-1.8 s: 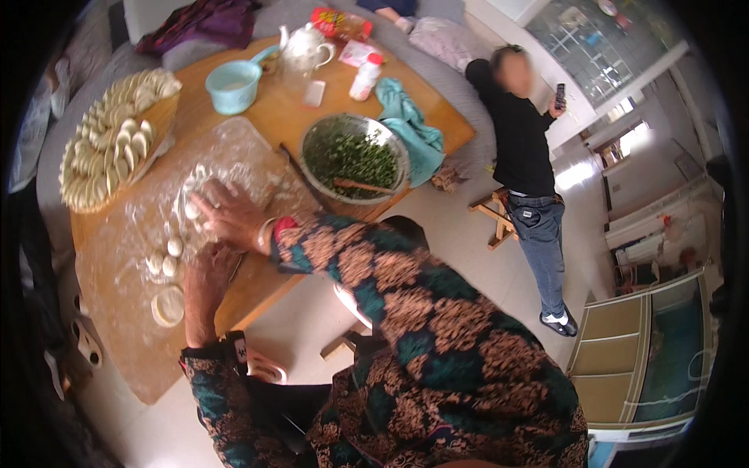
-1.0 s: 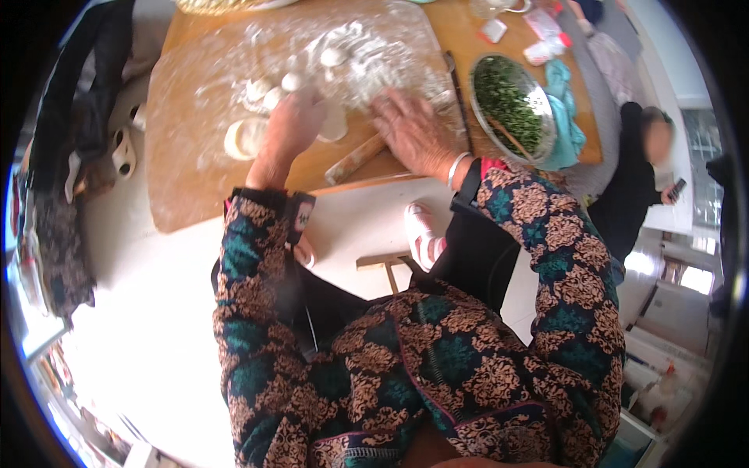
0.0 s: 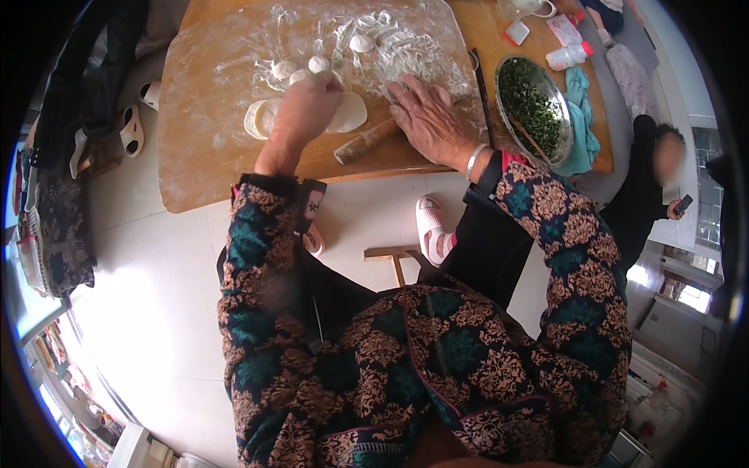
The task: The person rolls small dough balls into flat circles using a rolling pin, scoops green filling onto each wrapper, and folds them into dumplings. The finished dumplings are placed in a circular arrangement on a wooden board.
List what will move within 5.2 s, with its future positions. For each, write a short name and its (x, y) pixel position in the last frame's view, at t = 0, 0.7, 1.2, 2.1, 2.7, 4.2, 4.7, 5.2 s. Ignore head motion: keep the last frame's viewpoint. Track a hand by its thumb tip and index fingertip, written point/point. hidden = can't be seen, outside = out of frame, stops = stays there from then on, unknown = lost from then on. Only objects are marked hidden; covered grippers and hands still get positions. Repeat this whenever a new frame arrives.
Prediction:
wooden rolling pin: (390, 128) (388, 128) (390, 128) (383, 143) (395, 118) hidden hidden hidden
flat round dough wrapper: (345, 112) (311, 127) (289, 125) stops
left hand: (339, 95)/(340, 93) (302, 101)/(298, 95) (316, 74)/(313, 58) (361, 143)/(363, 116) (359, 120)/(355, 108) (378, 112)/(370, 109) (386, 117)/(374, 109) (367, 118)/(364, 110)
right hand: (390, 109)/(385, 73) (392, 116)/(389, 90) (389, 121)/(384, 99) (374, 108)/(374, 78) (381, 94)/(372, 64) (386, 79)/(378, 52) (382, 76)/(377, 53) (376, 88)/(372, 56)

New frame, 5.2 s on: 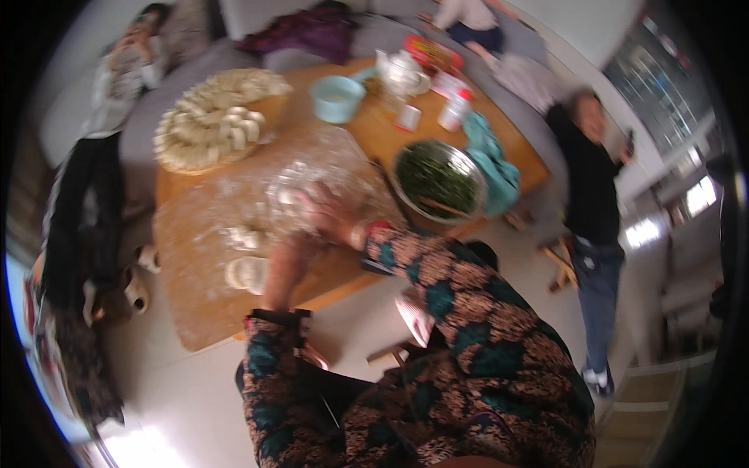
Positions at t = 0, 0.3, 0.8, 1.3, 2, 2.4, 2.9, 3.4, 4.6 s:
wooden rolling pin: hidden (353, 248) (352, 250) (353, 251) (348, 255) (356, 249) (361, 246) (360, 251) (343, 216)
small white dough piece: hidden (322, 254) (317, 255) (315, 253) (266, 271) stops
small white dough piece: (253, 240) (253, 240) (253, 240) (253, 240) (253, 240) (270, 221) (299, 239) (330, 257) (328, 226)
left hand: (318, 250)/(315, 244) (311, 241)/(309, 239) (305, 243)/(304, 241) (305, 245)/(304, 239) (261, 235)/(249, 237) (280, 232)/(280, 222) (338, 268)/(333, 244) (326, 254)/(320, 251) (330, 231)/(324, 225)
right hand: (318, 223)/(305, 199) (349, 236)/(334, 217) (344, 234)/(335, 212) (346, 236)/(337, 215) (341, 245)/(336, 223) (347, 246)/(341, 227) (352, 232)/(342, 214) (345, 235)/(331, 218) (322, 204)/(313, 178)

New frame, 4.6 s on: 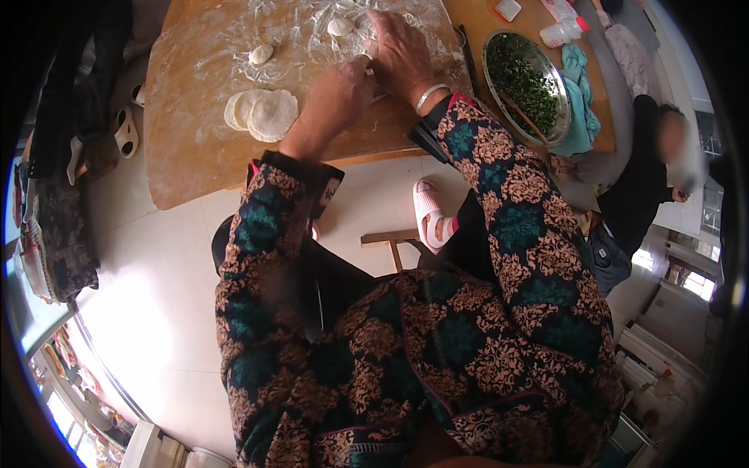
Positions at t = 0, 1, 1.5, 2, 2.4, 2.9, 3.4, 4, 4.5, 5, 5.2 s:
wooden rolling pin: (396, 73) (389, 79) (388, 70) (378, 76) (378, 83) (376, 90) (381, 116) (387, 119) (404, 110) (407, 117) (394, 71)
small white dough piece: (372, 77) (354, 87) (350, 96) (336, 106) (340, 101) (332, 91) (256, 108) stops
small white dough piece: (261, 54) (261, 54) (261, 54) (261, 54) (261, 54) (261, 54) (261, 54) (319, 53) (360, 108) (367, 114) (363, 78)
left hand: (372, 85)/(366, 76) (357, 88)/(348, 79) (356, 84)/(348, 79) (340, 85)/(333, 77) (329, 89)/(329, 77) (321, 90)/(323, 81) (243, 69)/(241, 64) (323, 75)/(327, 57) (371, 137)/(375, 99) (362, 101)/(358, 96) (365, 91)/(361, 84)
right hand: (372, 49)/(371, 15) (358, 56)/(360, 27) (352, 53)/(355, 20) (352, 52)/(351, 21) (353, 60)/(349, 27) (359, 75)/(353, 42) (376, 111)/(375, 82) (379, 118)/(376, 92) (393, 88)/(386, 58) (389, 94)/(384, 62) (364, 52)/(362, 19)

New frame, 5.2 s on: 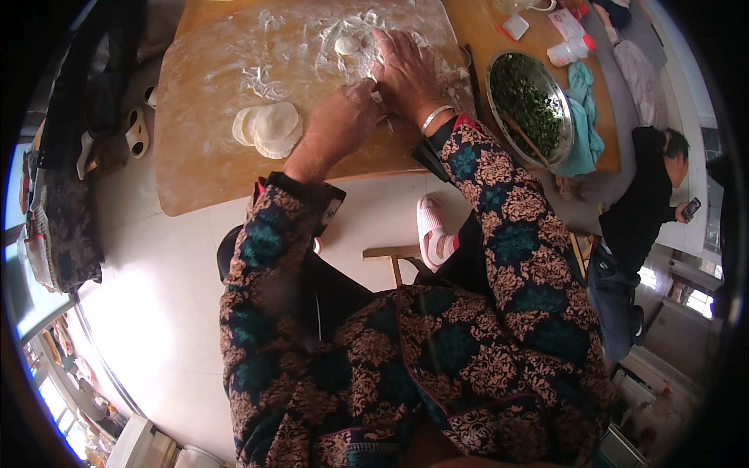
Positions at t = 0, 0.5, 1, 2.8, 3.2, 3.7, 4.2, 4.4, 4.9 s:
wooden rolling pin: (404, 90) (403, 89) (404, 86) (394, 125) (394, 135) (393, 137) (398, 137) (399, 134) (402, 127)
small white dough piece: (374, 96) (376, 96) (375, 91) (355, 119) (349, 114) (322, 119) (312, 109) (308, 105) (297, 95)
left hand: (376, 109)/(372, 102) (380, 110)/(370, 101) (381, 102)/(373, 92) (342, 103)/(342, 98) (337, 99)/(335, 96) (319, 105)/(314, 96) (339, 56)/(335, 41) (344, 65)/(342, 47) (354, 119)/(359, 103)
right hand: (376, 70)/(375, 38) (374, 71)/(375, 43) (374, 61)/(377, 34) (389, 112)/(387, 75) (391, 119)/(388, 89) (388, 126)/(391, 91) (389, 141)/(386, 114) (389, 142)/(386, 119) (397, 133)/(393, 114)

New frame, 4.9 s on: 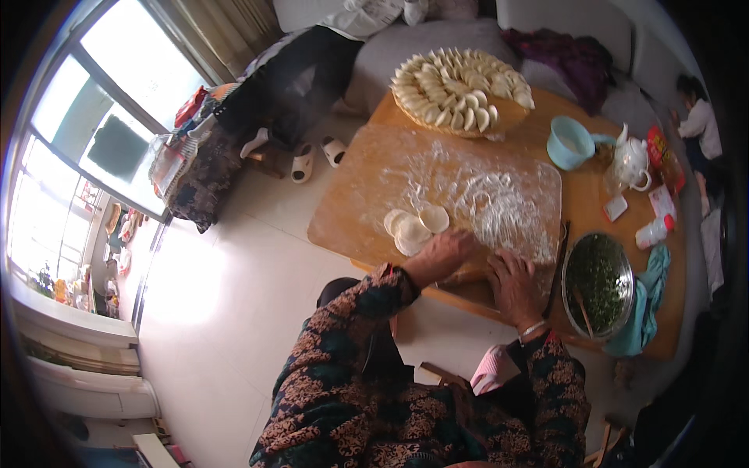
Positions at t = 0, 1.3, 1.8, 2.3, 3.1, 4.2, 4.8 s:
wooden rolling pin: (494, 273) (490, 277) (492, 279) (487, 281) (505, 252) (508, 246) (502, 250)
left hand: (464, 253)/(472, 242) (471, 254)/(471, 248) (472, 251)/(472, 248) (466, 250)/(467, 245) (485, 257)/(481, 250) (486, 249)/(486, 245) (477, 245)/(472, 237)
right hand: (489, 275)/(492, 260) (493, 259)/(497, 234) (497, 261)/(498, 236) (490, 266)/(493, 245) (496, 234)/(500, 210) (496, 220)/(504, 196) (491, 225)/(501, 201)

